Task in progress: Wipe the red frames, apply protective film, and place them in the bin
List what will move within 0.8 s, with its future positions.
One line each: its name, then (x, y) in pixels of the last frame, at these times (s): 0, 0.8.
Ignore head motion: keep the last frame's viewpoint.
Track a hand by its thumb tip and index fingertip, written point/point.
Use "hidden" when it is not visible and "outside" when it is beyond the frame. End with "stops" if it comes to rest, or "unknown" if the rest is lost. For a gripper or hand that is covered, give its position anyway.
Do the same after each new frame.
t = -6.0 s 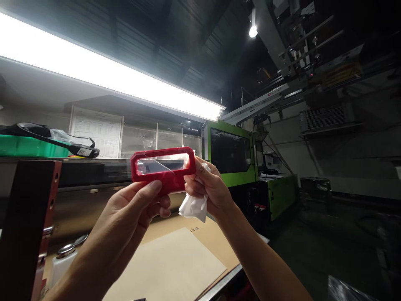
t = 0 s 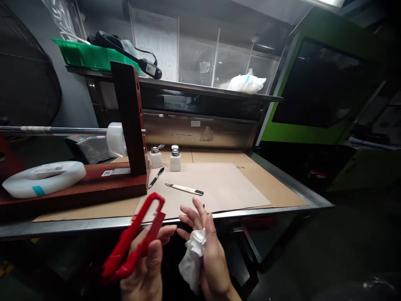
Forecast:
red plastic frame: (135, 238) (154, 210)
white wiping cloth: (193, 259) (167, 273)
left hand: (155, 239)/(162, 233) (161, 223)/(159, 232)
right hand: (214, 213)/(195, 199) (179, 260)/(182, 264)

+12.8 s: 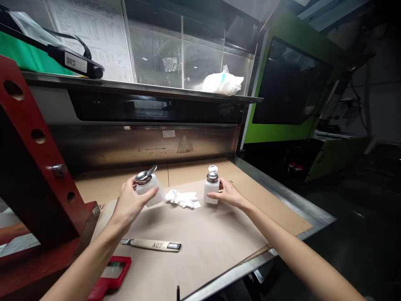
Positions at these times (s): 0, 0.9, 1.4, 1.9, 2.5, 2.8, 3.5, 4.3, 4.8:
white square plastic bottle: hidden outside outside (211, 277) (208, 239) stops
white square plastic bottle: (212, 191) (215, 198) (215, 198) (215, 198) (215, 198) (215, 198) (213, 191) (216, 200) (214, 192)
metal pump cap with tube: hidden (251, 289) outside (291, 206) (249, 214) stops
right hand: (207, 195)/(210, 184) outside/(249, 288) unknown

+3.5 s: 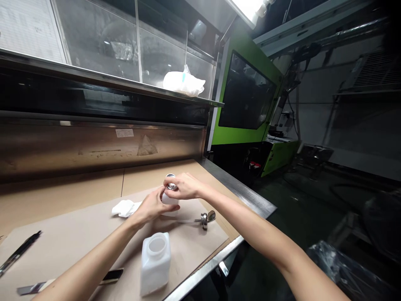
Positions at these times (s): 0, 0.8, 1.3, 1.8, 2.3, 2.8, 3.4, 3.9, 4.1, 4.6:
white square plastic bottle: (155, 264) (155, 264) (155, 264) (155, 264) (155, 264) (155, 264) (155, 264) (159, 254) (160, 252) (159, 249)
white square plastic bottle: (170, 199) (167, 211) (166, 201) (161, 205) (150, 197) (157, 184) (186, 200) (189, 211) (188, 211) (183, 207)
metal pump cap with tube: (171, 184) (164, 190) (166, 185) (169, 185) (193, 172) (183, 205) hidden hidden hidden hidden
left hand: (179, 204)/(175, 192) (167, 214)/(176, 194) (160, 209)/(171, 192) (161, 212)/(169, 197) (153, 203)/(161, 187) (162, 188)/(163, 174) (153, 248)/(155, 197) (158, 262)/(164, 233) (159, 260)/(164, 238) (160, 259)/(158, 243)
right hand: (168, 193)/(165, 190) (161, 204)/(155, 199) (171, 198)/(146, 186) (175, 189)/(155, 192) (189, 182)/(187, 171) (184, 208)/(179, 186) (185, 221)/(184, 189) (189, 226)/(183, 202) (191, 220)/(183, 201) (192, 212)/(179, 197)

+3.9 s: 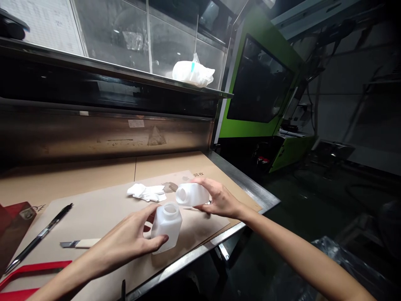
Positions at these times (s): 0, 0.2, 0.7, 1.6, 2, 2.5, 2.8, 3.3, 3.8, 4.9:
white square plastic bottle: (193, 195) (193, 195) (188, 191) (183, 189) (180, 189) (175, 188) (171, 189) (174, 197) (179, 168) (157, 173)
metal pump cap with tube: hidden hidden hidden hidden hidden hidden hidden hidden (187, 192) (191, 175)
left hand: (166, 233)/(171, 212) (166, 232)/(171, 215) (168, 232)/(165, 219) (164, 229)/(164, 218) (164, 228)/(165, 215) (163, 226)/(167, 212) (164, 228)/(167, 213) (165, 234)/(168, 215) (157, 192)/(154, 176) (164, 176)/(160, 165)
right hand: (193, 208)/(189, 186) (195, 202)/(188, 185) (196, 196)/(184, 182) (196, 191)/(179, 181) (193, 186)/(176, 181) (184, 182)/(171, 181) (180, 182)/(167, 185) (183, 193)/(170, 190) (176, 174)/(178, 160) (190, 181)/(191, 178)

